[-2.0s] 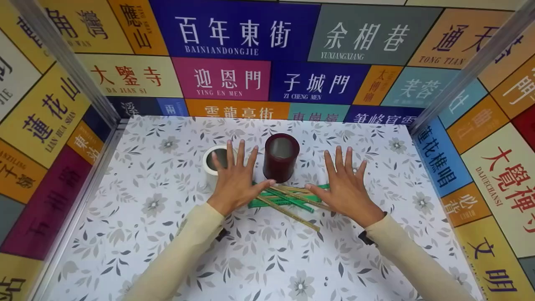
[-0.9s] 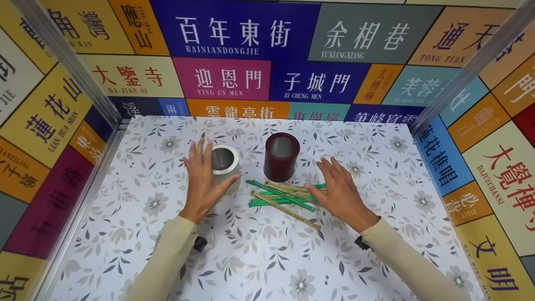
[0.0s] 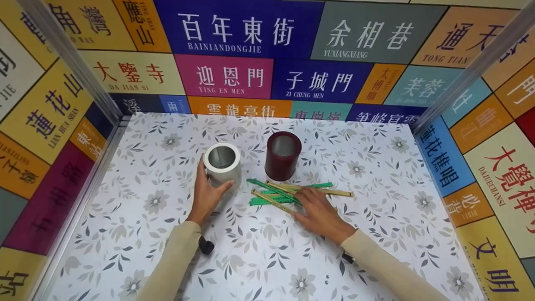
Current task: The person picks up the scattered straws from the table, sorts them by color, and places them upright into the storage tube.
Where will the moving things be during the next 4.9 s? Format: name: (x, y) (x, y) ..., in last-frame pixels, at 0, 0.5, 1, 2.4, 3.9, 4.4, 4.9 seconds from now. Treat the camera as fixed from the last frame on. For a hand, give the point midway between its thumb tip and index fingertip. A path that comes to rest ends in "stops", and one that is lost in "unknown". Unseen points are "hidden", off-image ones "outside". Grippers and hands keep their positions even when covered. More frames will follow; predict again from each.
gold wrapped straw: (285, 209) (285, 207) (291, 199) (267, 153) (230, 162) stops
right hand: (298, 199) (295, 202) (299, 202) (271, 162) (240, 157) (258, 173) (282, 183)

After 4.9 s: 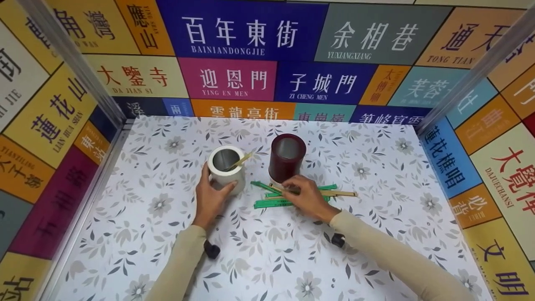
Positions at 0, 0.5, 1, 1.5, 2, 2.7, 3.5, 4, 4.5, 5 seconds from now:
gold wrapped straw: (322, 192) (322, 192) (319, 191) (317, 192) (312, 188) (300, 173) (272, 142) (264, 121) (237, 161) (239, 160)
right hand: (287, 186) (307, 185) (313, 187) (314, 189) (313, 185) (304, 166) (280, 131) (269, 118) (256, 143) (272, 164)

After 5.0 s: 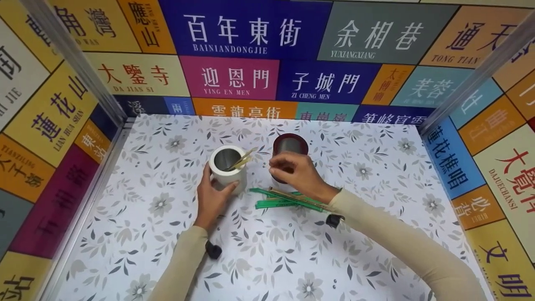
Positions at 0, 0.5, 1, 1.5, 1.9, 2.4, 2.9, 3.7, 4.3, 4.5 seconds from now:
gold wrapped straw: (304, 201) (304, 201) (305, 201) (308, 200) (305, 202) (311, 187) (307, 165) (292, 142) (264, 131) (257, 135)
right hand: (275, 164) (294, 187) (309, 196) (312, 198) (313, 200) (317, 187) (310, 169) (289, 149) (263, 135) (257, 140)

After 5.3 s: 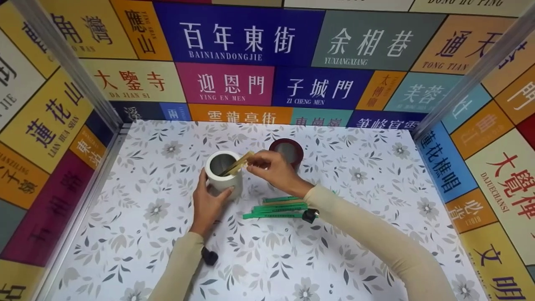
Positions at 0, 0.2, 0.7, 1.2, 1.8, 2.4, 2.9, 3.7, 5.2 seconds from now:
gold wrapped straw: (292, 201) (292, 201) (292, 201) (297, 202) (296, 201) (294, 196) (288, 184) (278, 155) (238, 162)
right hand: (253, 162) (260, 170) (288, 189) (300, 197) (303, 198) (303, 195) (296, 186) (284, 157) (253, 147)

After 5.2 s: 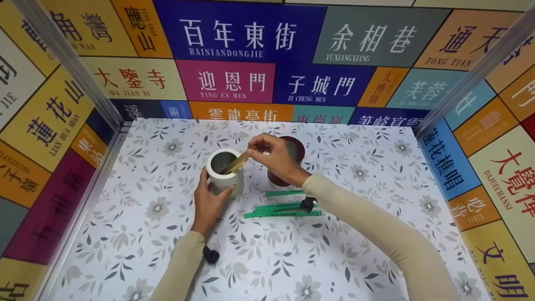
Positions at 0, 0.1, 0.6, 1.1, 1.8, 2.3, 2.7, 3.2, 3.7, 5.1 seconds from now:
green wrapped straw: (282, 210) (282, 210) (282, 210) (282, 210) (282, 210) (282, 210) (282, 211) (285, 208) (292, 206) (325, 127)
left hand: (228, 171) (227, 171) (227, 171) (225, 190) (264, 194) (278, 176) (280, 164) (284, 158) stops
right hand: (254, 145) (257, 146) (276, 155) (294, 173) (306, 193) (302, 210) (300, 212) (306, 209) (319, 209) (316, 141)

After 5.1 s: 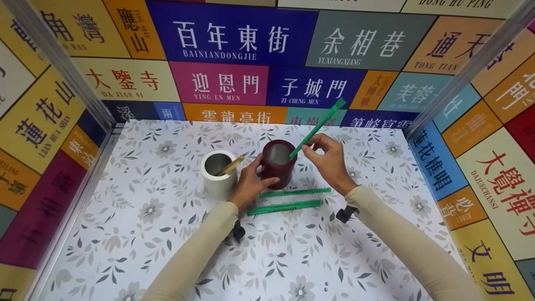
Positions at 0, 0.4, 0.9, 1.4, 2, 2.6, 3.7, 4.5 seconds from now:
green wrapped straw: (317, 129) (303, 139) (291, 159) stops
green wrapped straw: (295, 192) (295, 192) (295, 192) (295, 192) (293, 192) (295, 193) (331, 139) (307, 139)
right hand: (309, 143) (299, 150) (304, 154) (307, 177) (298, 189) (306, 190) (335, 141) (310, 141)

